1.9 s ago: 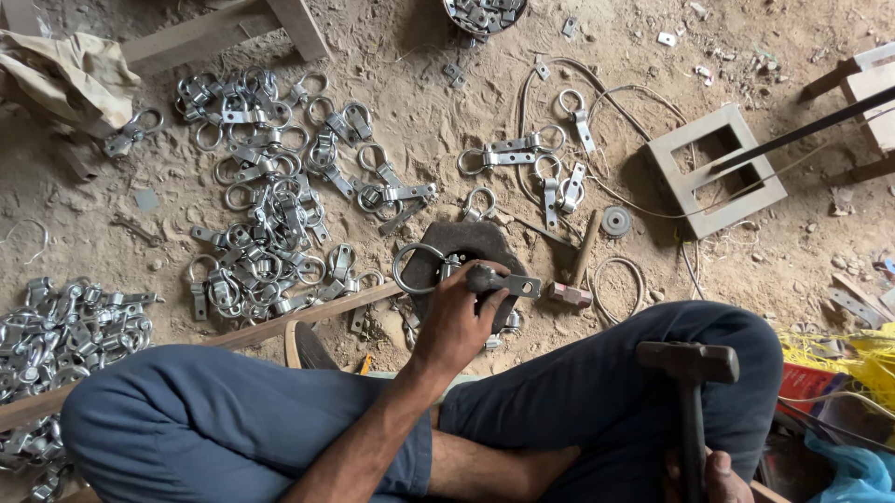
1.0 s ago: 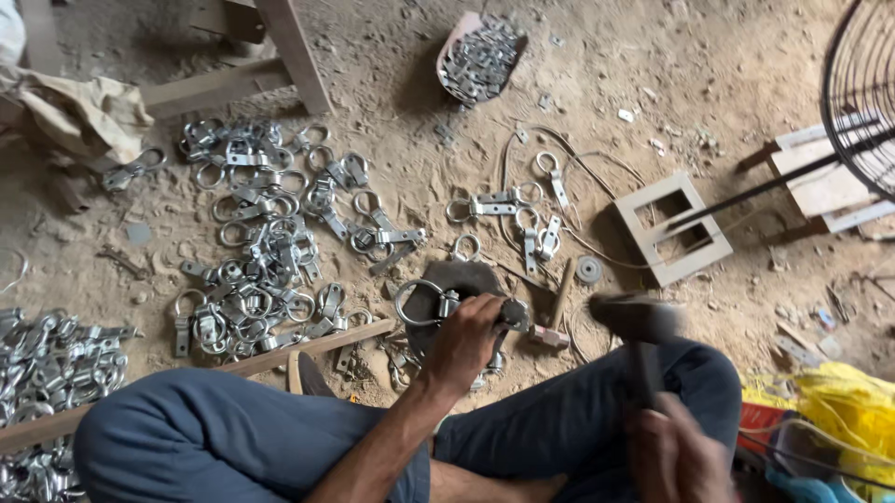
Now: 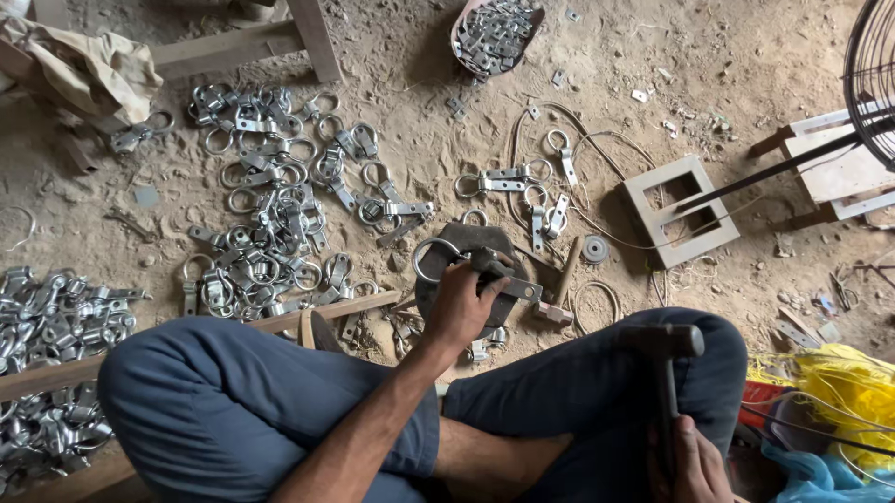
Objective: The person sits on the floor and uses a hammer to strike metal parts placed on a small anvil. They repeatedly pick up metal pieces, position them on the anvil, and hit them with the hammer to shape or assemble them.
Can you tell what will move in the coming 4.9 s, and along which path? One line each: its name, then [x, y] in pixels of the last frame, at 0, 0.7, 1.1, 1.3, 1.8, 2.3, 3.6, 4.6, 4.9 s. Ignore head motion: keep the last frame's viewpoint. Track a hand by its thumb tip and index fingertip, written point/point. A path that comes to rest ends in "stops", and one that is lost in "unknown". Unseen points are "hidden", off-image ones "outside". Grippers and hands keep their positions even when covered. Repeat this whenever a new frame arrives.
dark steel hammer: [666, 374] [650, 369] [622, 346] [867, 375] [632, 338] [642, 358] [626, 353] [626, 336] [625, 334]
steel punch: [484, 264] [505, 272] [527, 281] [525, 285] [513, 267] [474, 244] [442, 215] [474, 278] [477, 281]
metal strap with ring: [473, 271] [475, 267] [471, 271] [468, 276] [464, 265] [480, 274] [467, 304] [474, 272] [473, 273]
left hand: [509, 282]/[508, 270] [521, 283]/[515, 278] [508, 287]/[521, 266] [508, 289]/[515, 272] [514, 277]/[510, 269] [498, 251]/[492, 236] [447, 235]/[444, 240] [509, 286]/[503, 270] [511, 289]/[504, 277]
right hand: [666, 442]/[675, 426] [655, 445]/[659, 418] [636, 405]/[629, 410] [627, 352]/[626, 345] [639, 418]/[634, 394] [655, 422]/[630, 417] [652, 394]/[613, 412] [653, 369]/[617, 392] [648, 365]/[614, 391]

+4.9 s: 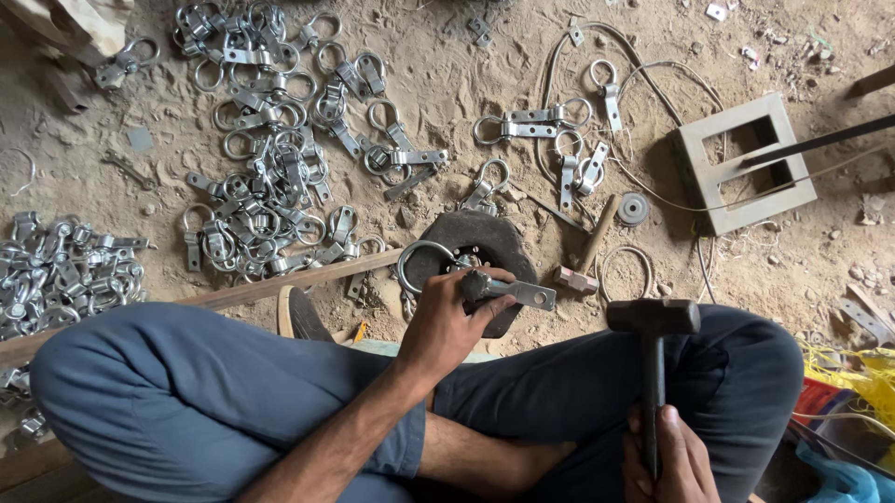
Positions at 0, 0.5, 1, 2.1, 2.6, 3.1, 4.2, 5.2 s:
dark steel hammer: [653, 358] [648, 357] [649, 361] [670, 347] [688, 376] [645, 370] [664, 382] [651, 387]
steel punch: [474, 288] [484, 293] [506, 293] [518, 290] [472, 281] [453, 261] [469, 294] [513, 318]
metal strap with ring: [470, 278] [469, 279] [465, 279] [444, 282] [468, 285] [455, 281] [459, 289] [447, 296]
left hand: [513, 302]/[507, 284] [521, 304]/[514, 286] [523, 296]/[522, 289] [500, 323]/[505, 293] [498, 296]/[494, 281] [491, 287]/[491, 270] [500, 311]/[502, 296] [508, 320]/[509, 299]
right hand: [676, 401]/[629, 421] [675, 409]/[628, 423] [673, 403]/[629, 425] [690, 433]/[648, 432] [702, 428]/[650, 440] [656, 430]/[626, 421] [688, 425]/[631, 451] [674, 432]/[622, 453]

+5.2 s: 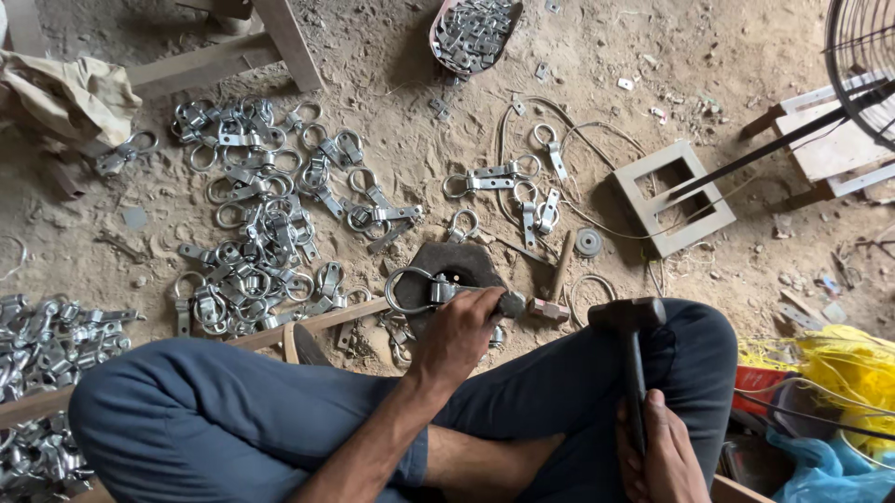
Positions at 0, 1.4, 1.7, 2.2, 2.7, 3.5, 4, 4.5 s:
dark steel hammer: [631, 352] [636, 353] [639, 349] [636, 348] [637, 344] [586, 292] [661, 369] [651, 366]
steel punch: [508, 306] [493, 295] [485, 295] [483, 284] [503, 282] [515, 290] [483, 266] [489, 269]
metal strap with ring: [450, 293] [453, 290] [463, 288] [469, 285] [464, 285] [461, 291] [469, 289] [471, 282]
left hand: [504, 307]/[503, 291] [503, 303]/[500, 282] [508, 303]/[502, 284] [510, 293]/[507, 274] [509, 290]/[508, 270] [522, 296]/[516, 274] [506, 276]/[506, 265] [512, 277]/[511, 266]
right hand: [655, 386]/[617, 416] [662, 384]/[621, 412] [664, 382]/[623, 412] [666, 379]/[623, 414] [659, 378]/[622, 412] [605, 346]/[592, 334] [679, 427]/[641, 422] [678, 425]/[649, 410]

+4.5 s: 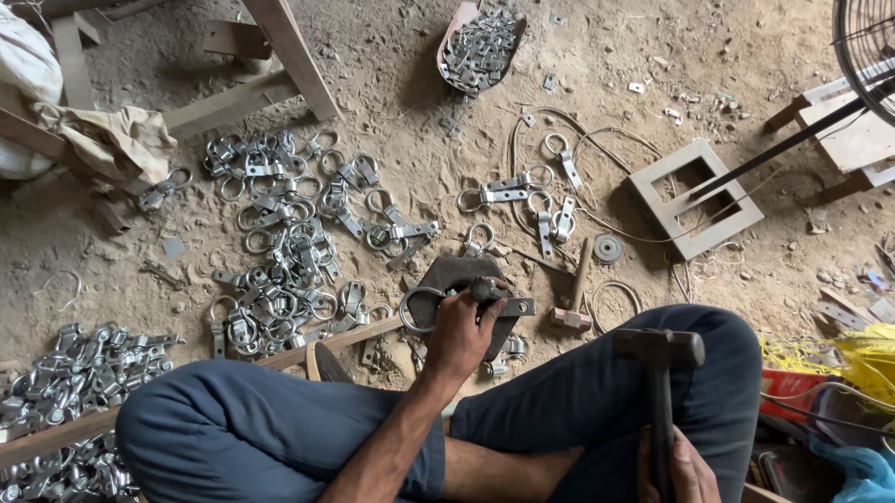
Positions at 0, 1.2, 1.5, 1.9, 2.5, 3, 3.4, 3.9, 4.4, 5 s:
dark steel hammer: [660, 384] [662, 366] [676, 378] [673, 373] [689, 375] [692, 381] [686, 370] [672, 370] [671, 378] [671, 379]
steel punch: [482, 293] [508, 308] [481, 283] [484, 291] [463, 281] [428, 295] [440, 282] [450, 299] stops
metal strap with ring: [464, 307] [466, 299] [472, 315] [461, 314] [471, 317] [451, 316] [444, 312] [440, 308] stops
left hand: [505, 301]/[504, 290] [505, 320]/[511, 288] [498, 299]/[492, 292] [481, 310]/[476, 312] [451, 297]/[446, 293] [423, 315]/[411, 308] [462, 298]/[462, 290] [477, 305]/[476, 288] stops
right hand: [691, 446]/[662, 430] [658, 406]/[659, 389] [692, 445]/[678, 427] [700, 431]/[672, 423] [713, 433]/[687, 425] [706, 441]/[699, 425] [712, 442]/[694, 424] [681, 448]/[681, 427] [678, 441]/[661, 437] [692, 446]/[669, 450]

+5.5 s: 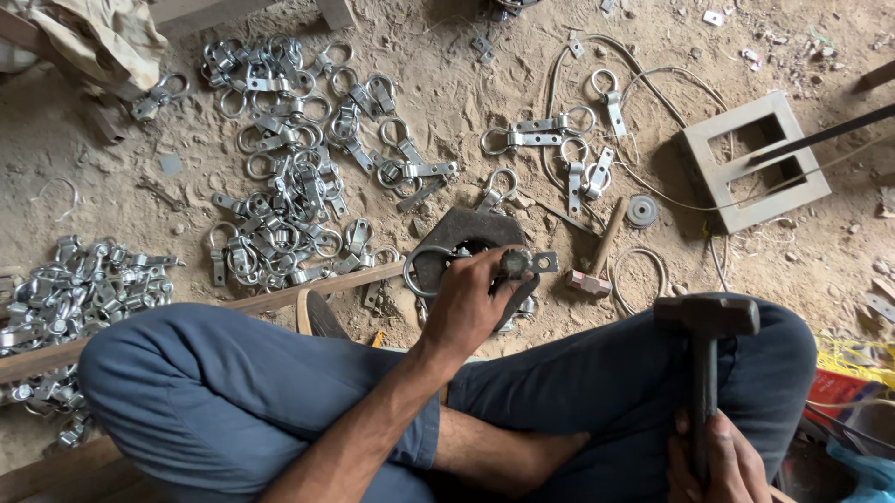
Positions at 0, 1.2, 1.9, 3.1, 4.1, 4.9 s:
dark steel hammer: [705, 358] outside [705, 372] [742, 371] [696, 372] [670, 366]
steel punch: [510, 265] [537, 280] [484, 254] [536, 284] [492, 262] [541, 271]
left hand: [529, 278]/[525, 256] [528, 291]/[535, 265] [510, 271]/[512, 258] [530, 286]/[540, 264] [519, 277]/[519, 258] [524, 270]/[533, 253]
right hand: [716, 410]/[677, 419] [644, 401]/[635, 393] [697, 441]/[735, 431] [678, 421]/[669, 419] [714, 431]/[682, 421] [669, 428]/[661, 429]

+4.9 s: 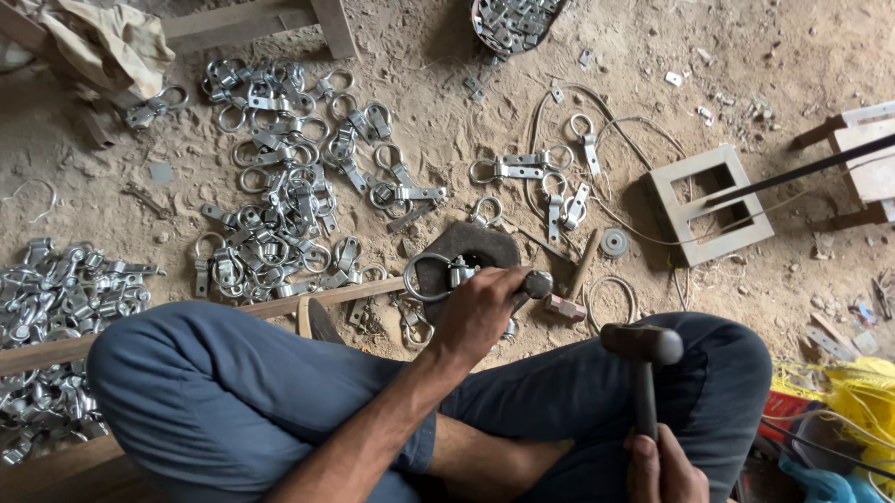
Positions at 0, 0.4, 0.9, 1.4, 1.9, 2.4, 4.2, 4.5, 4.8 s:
dark steel hammer: [643, 377] [863, 482] [608, 397] [619, 386] [620, 382] [624, 380] [590, 380] [610, 377] [609, 374]
steel punch: [533, 286] [531, 286] [533, 301] [469, 198] [481, 210] [481, 225] [541, 316] [452, 223] [490, 245]
metal strap with ring: [466, 277] [464, 273] [471, 280] [471, 284] [478, 286] [482, 297] [500, 307] [494, 299] [490, 293]
left hand: [518, 285]/[526, 270] [507, 289]/[521, 270] [523, 301]/[536, 284] [472, 219]/[469, 234] [478, 229]/[478, 231] [484, 242]/[478, 240] [489, 301]/[528, 289] [480, 300]/[459, 232] [473, 314]/[483, 228]
right hand: [644, 433]/[636, 437] [621, 420]/[629, 413] [612, 444]/[617, 433] [611, 461]/[620, 444] [632, 456]/[617, 440] [638, 440]/[619, 441] [611, 433]/[591, 454] [622, 428]/[602, 446] [622, 424]/[601, 430]

